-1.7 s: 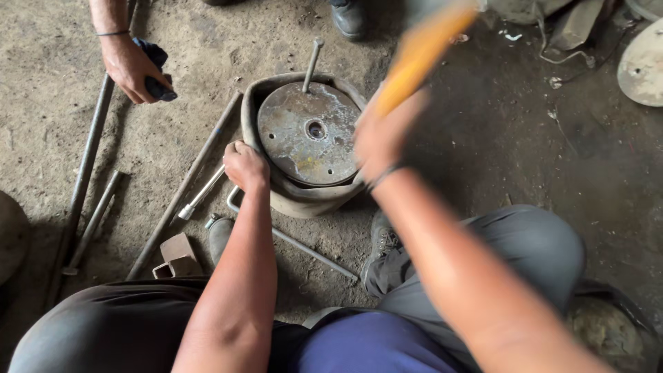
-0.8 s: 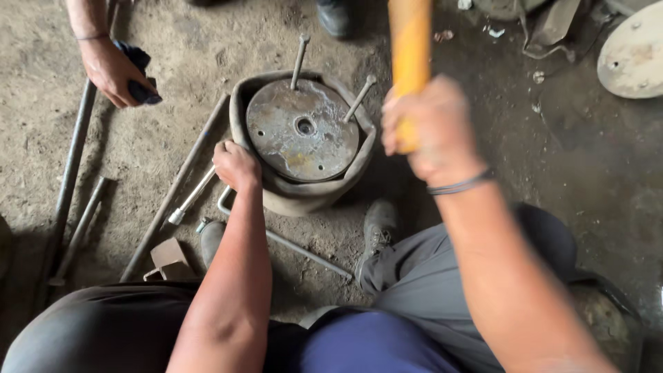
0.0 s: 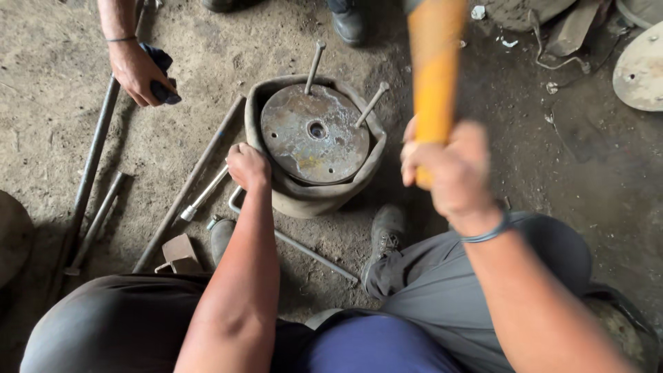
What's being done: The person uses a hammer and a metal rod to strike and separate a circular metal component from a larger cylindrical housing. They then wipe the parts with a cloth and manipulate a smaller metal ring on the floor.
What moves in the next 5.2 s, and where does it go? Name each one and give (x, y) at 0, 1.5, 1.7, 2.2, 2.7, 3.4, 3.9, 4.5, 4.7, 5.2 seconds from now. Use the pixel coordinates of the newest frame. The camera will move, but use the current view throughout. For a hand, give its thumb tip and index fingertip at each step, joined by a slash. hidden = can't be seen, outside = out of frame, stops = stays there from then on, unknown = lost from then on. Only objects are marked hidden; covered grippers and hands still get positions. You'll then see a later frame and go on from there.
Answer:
hammer with yellow handle: (435, 67) (221, 201) (207, 215) (211, 216) stops
cylindrical housing with round metal plate: (313, 142) (313, 142) (313, 142) (313, 142) (318, 151) (325, 119) (319, 132) (317, 141) (323, 139) (323, 98)
long hex bolt: (314, 67) (314, 67) (314, 67) (314, 67) (319, 74) (296, 65) (287, 82) (287, 91) (282, 76) (286, 62)
long hex bolt: (372, 105) (372, 105) (372, 105) (398, 95) (401, 91) (419, 54) (387, 81) (387, 81) (394, 73) (413, 52)
left hand: (241, 145)/(248, 148) (230, 195)/(219, 199) (216, 219)/(199, 218) (244, 104)/(236, 104) (342, 56)/(335, 79) (327, 31)/(316, 49) (308, 52)/(303, 71) (307, 58)/(305, 87) (307, 45)/(305, 76) (315, 16)/(310, 51)
right hand: (410, 149)/(407, 144) (348, 93)/(352, 99) (426, 57)/(430, 60) (382, 88)/(387, 107) (374, 96)/(373, 114) (384, 60)/(388, 87) (360, 78)/(367, 99) (373, 75)/(372, 100) (372, 72)/(369, 90) (392, 58)/(387, 85)

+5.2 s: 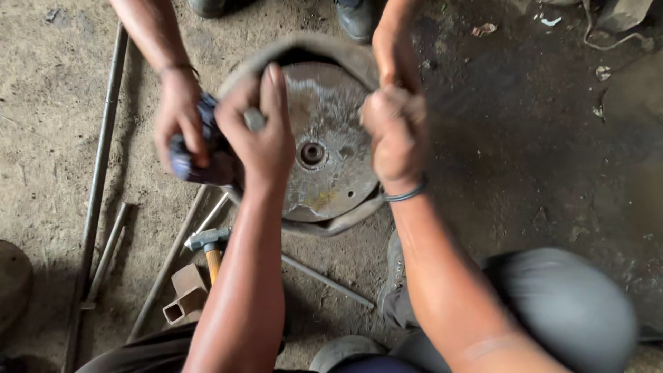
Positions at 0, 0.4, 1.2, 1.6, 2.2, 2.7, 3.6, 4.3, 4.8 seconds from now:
cylindrical housing with round metal plate: (309, 142) (306, 143) (306, 151) (306, 155) (308, 175) (305, 179) (312, 163) (311, 162) (308, 170)
long hex bolt: (254, 120) (267, 130) (275, 154) (279, 157) (352, 225) (370, 227) (348, 222) stops
long hex bolt: (394, 112) (371, 124) (352, 138) (352, 138) (373, 138) (368, 135) (358, 128) (359, 126) (361, 142)
left hand: (277, 70)/(278, 106) (284, 100)/(270, 129) (291, 130)/(277, 146) (299, 135)/(289, 144) (370, 203)/(356, 219) (389, 212)/(371, 224) (304, 177)/(296, 160) (260, 153)/(228, 134) (271, 134)/(250, 121)
right hand: (377, 103)/(374, 133) (360, 114)/(356, 137) (303, 246)/(302, 227) (350, 213)/(351, 188) (374, 134)/(380, 135) (370, 130)/(377, 128) (359, 119)/(370, 134) (362, 115)/(373, 128) (365, 133)/(380, 151)

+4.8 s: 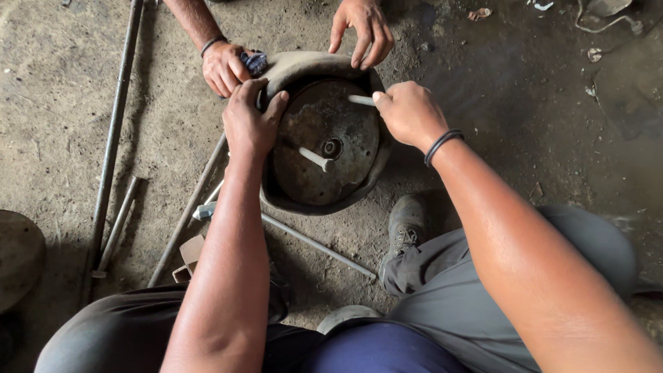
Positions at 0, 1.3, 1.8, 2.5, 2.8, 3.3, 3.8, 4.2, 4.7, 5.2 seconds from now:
long hex bolt: (371, 102) (392, 100) (393, 98) (389, 98) (389, 97) (397, 97) (394, 99) (393, 96) stops
left hand: (284, 92)/(263, 80) (309, 110)/(286, 102) (308, 110)/(286, 102) (305, 111)/(282, 103) (305, 110)/(283, 103) (312, 115)/(289, 107) (313, 117)/(290, 109) (309, 113)/(286, 107) stops
right hand: (375, 92)/(388, 111) (401, 90)/(413, 108) (400, 88)/(409, 113) (398, 91)/(406, 113) (397, 96)/(411, 105) (408, 88)/(419, 110) (410, 84)/(422, 108) (406, 88)/(420, 98) (405, 83)/(415, 107) (403, 80)/(410, 104)

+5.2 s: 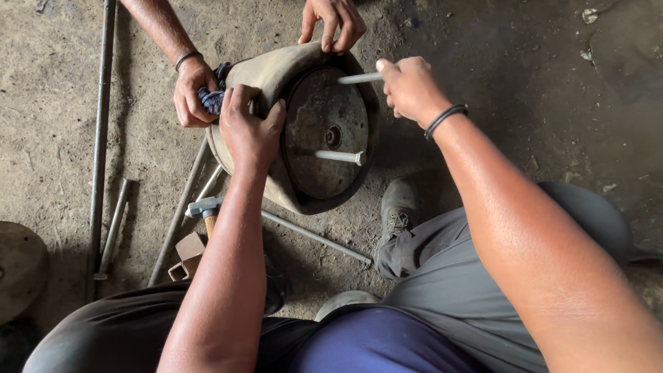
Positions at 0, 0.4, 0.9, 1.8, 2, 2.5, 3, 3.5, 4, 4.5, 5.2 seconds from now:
right hand: (379, 63)/(389, 87) (381, 61)/(393, 87) (378, 65)/(393, 77) (375, 63)/(389, 76) (378, 67)/(391, 77) (379, 64)/(393, 71) (380, 57)/(394, 80) (378, 61)/(392, 78) (379, 69)/(393, 78) (381, 70)/(392, 68) (379, 65)/(390, 69)

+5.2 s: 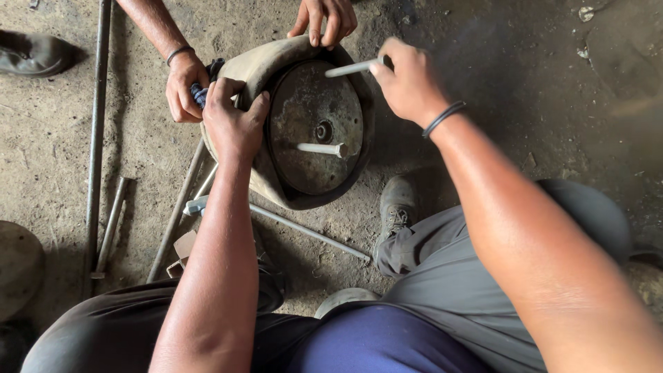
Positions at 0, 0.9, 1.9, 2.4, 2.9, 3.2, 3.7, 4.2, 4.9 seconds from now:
long hex bolt: (353, 68) (354, 66) (352, 66) (350, 67) (367, 101) (385, 105) (386, 114) (382, 114) (381, 119)
right hand: (371, 59)/(383, 63) (372, 57)/(382, 61) (371, 56)/(379, 60) (365, 52)/(375, 65) (385, 76)/(376, 79) (404, 86)/(399, 92) (407, 106)/(402, 108) (397, 113)/(401, 111) (394, 119)/(401, 116)

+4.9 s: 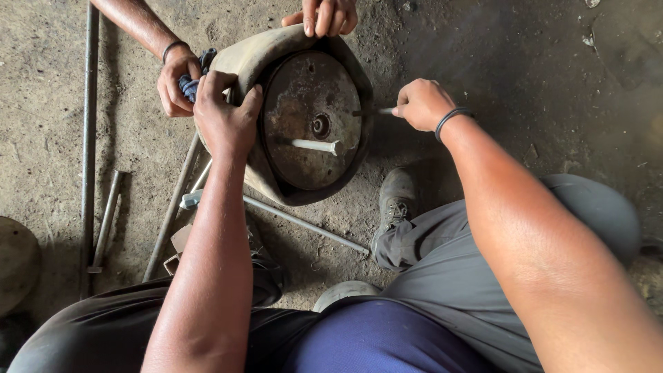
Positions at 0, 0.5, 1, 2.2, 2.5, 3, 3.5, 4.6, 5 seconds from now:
long hex bolt: (380, 112) (377, 116) (373, 119) (371, 124) (372, 122) (369, 122) (368, 122) (367, 118) (363, 117)
right hand: (394, 111)/(401, 108) (386, 119)/(395, 115) (381, 120)/(391, 120) (379, 129)/(388, 123) (381, 126)/(391, 121) (379, 124)/(386, 124) (377, 119)/(385, 120) (381, 118)/(384, 120) (380, 114)/(382, 117)

